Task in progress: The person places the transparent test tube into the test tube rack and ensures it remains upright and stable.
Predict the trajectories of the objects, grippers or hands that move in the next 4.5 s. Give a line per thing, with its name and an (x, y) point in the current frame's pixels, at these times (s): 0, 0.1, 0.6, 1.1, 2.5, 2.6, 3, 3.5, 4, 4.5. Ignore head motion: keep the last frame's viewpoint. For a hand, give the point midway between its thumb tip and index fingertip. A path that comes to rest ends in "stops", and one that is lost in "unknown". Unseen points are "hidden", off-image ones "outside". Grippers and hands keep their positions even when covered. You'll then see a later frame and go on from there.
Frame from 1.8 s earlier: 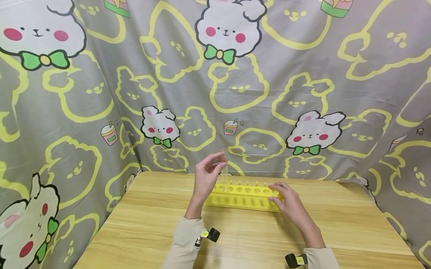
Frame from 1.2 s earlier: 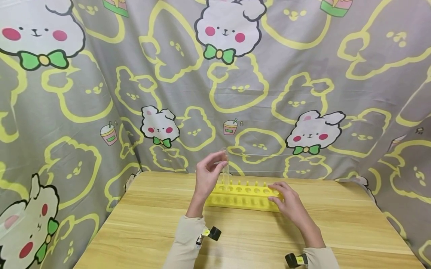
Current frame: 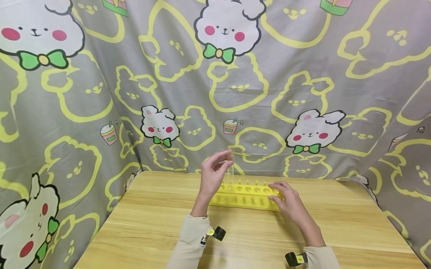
transparent test tube: (230, 167) (232, 167) (234, 168) (237, 167) (239, 168) (239, 169) (238, 169) (239, 172) (239, 174) (239, 176)
left hand: (231, 158) (232, 158) (236, 158) (238, 157) (240, 158) (240, 158) (240, 159) (241, 161) (240, 163) (240, 165)

